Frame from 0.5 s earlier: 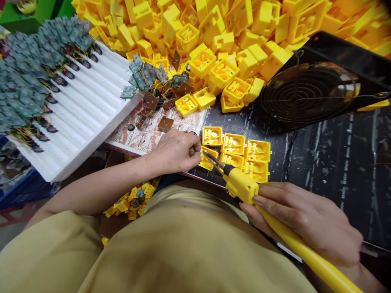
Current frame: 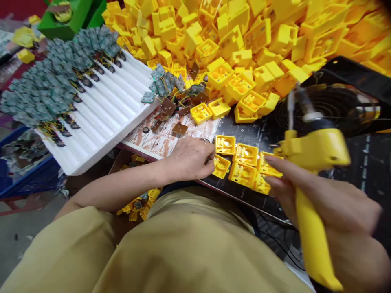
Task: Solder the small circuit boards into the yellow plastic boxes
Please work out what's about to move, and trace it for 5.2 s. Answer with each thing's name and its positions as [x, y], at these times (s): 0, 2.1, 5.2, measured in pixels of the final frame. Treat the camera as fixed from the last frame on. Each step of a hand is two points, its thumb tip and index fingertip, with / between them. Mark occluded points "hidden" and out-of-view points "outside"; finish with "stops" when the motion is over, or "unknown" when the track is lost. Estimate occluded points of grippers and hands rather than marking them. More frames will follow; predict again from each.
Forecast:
left hand: [207, 159]/[207, 159] [214, 143]/[210, 145] [215, 148]/[210, 151]

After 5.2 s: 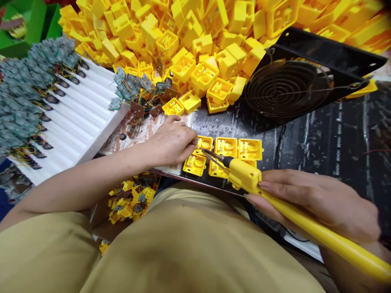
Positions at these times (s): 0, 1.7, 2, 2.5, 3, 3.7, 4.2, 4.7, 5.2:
yellow soldering gun: hidden [306, 154] [294, 148] [260, 136] [301, 140] [197, 134] [267, 135] [247, 155] [233, 169]
yellow plastic box: [204, 145] [202, 146] [144, 179] hidden hidden hidden hidden hidden hidden
yellow plastic box: [195, 164] [195, 164] [136, 201] hidden hidden hidden hidden hidden hidden
yellow plastic box: [173, 107] [173, 107] [173, 107] [173, 107] [173, 107] [180, 161] [198, 151] stops
small wired circuit board: hidden hidden hidden hidden hidden [132, 75] [172, 153] hidden hidden
left hand: [191, 144]/[189, 147] [193, 180]/[209, 140] [156, 182]/[167, 154] [197, 143]/[198, 125] [166, 42]/[161, 42] [146, 34]/[146, 30] [182, 151]/[186, 147] [187, 146]/[187, 148] [188, 144]/[186, 146]

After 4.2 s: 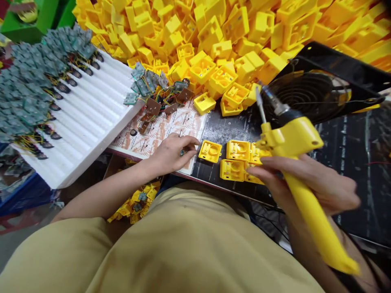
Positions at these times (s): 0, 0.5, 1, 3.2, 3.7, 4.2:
yellow soldering gun: [293, 138] [268, 157] [249, 170] hidden hidden [256, 151]
left hand: [194, 151]/[198, 147] [200, 146]/[199, 148] [201, 143]/[197, 146] [198, 151]/[195, 152] [198, 153]/[197, 153] [174, 56]/[167, 63]

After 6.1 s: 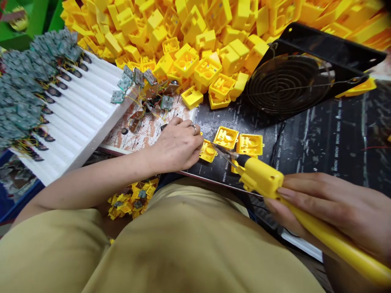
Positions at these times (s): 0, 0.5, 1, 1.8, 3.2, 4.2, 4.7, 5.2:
yellow soldering gun: [261, 177] [267, 175] [272, 172] [276, 166] [259, 112] [232, 113] [263, 120] [268, 164]
yellow plastic box: [226, 138] [226, 138] [226, 138] [226, 138] [226, 138] [212, 140] [209, 142] [209, 142]
small wired circuit board: hidden [179, 148] hidden hidden [179, 161] stops
small wired circuit board: [166, 103] [166, 103] [166, 103] [166, 103] hidden [178, 109] stops
left hand: [199, 148]/[193, 150] [161, 142]/[167, 139] [199, 140]/[196, 144] [203, 138]/[195, 143] [165, 111]/[165, 117] [165, 120]/[166, 123] [194, 135]/[193, 137] [200, 133]/[195, 136]

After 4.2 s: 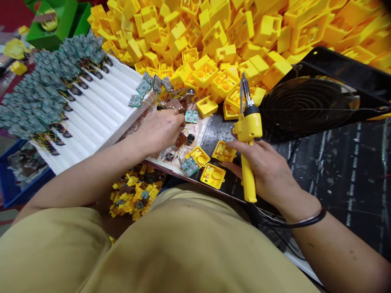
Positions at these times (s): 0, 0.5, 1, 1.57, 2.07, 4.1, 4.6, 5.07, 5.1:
yellow soldering gun: [248, 128] [282, 140] [282, 183] [258, 173] hidden hidden [283, 137] [269, 119] [269, 115]
yellow plastic box: [261, 157] [261, 157] [261, 157] [261, 157] [261, 157] [261, 157] [261, 157] [250, 143] [247, 141]
small wired circuit board: [191, 116] [191, 119] [194, 117] hidden hidden hidden [191, 117] [194, 150] [194, 150]
left hand: [179, 127]/[178, 129] [206, 144]/[204, 146] [212, 143]/[206, 144] [212, 142]/[204, 145] [216, 144]/[208, 146] [212, 148]/[203, 152] [212, 151]/[204, 152] [198, 125]/[200, 125] [199, 126]/[201, 127]
right hand: [226, 162]/[228, 147] [245, 170]/[246, 162] [282, 201]/[295, 184] [267, 192]/[278, 195] unknown

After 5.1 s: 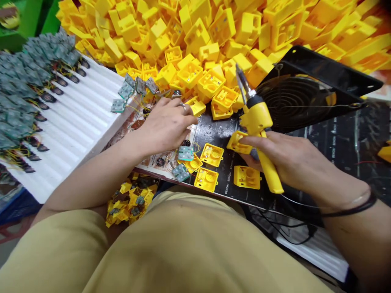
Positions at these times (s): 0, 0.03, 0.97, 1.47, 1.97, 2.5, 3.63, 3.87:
yellow soldering gun: [257, 119] [256, 115] hidden hidden [272, 179] [275, 179] hidden hidden
yellow plastic box: [240, 142] [237, 140] [223, 148] stops
left hand: [187, 127]/[190, 127] [189, 128]/[191, 129] [189, 141]/[191, 142] [206, 144]/[208, 146] [210, 145]/[209, 148] [212, 146]/[208, 148] [205, 119]/[201, 121] [216, 130]/[210, 131]

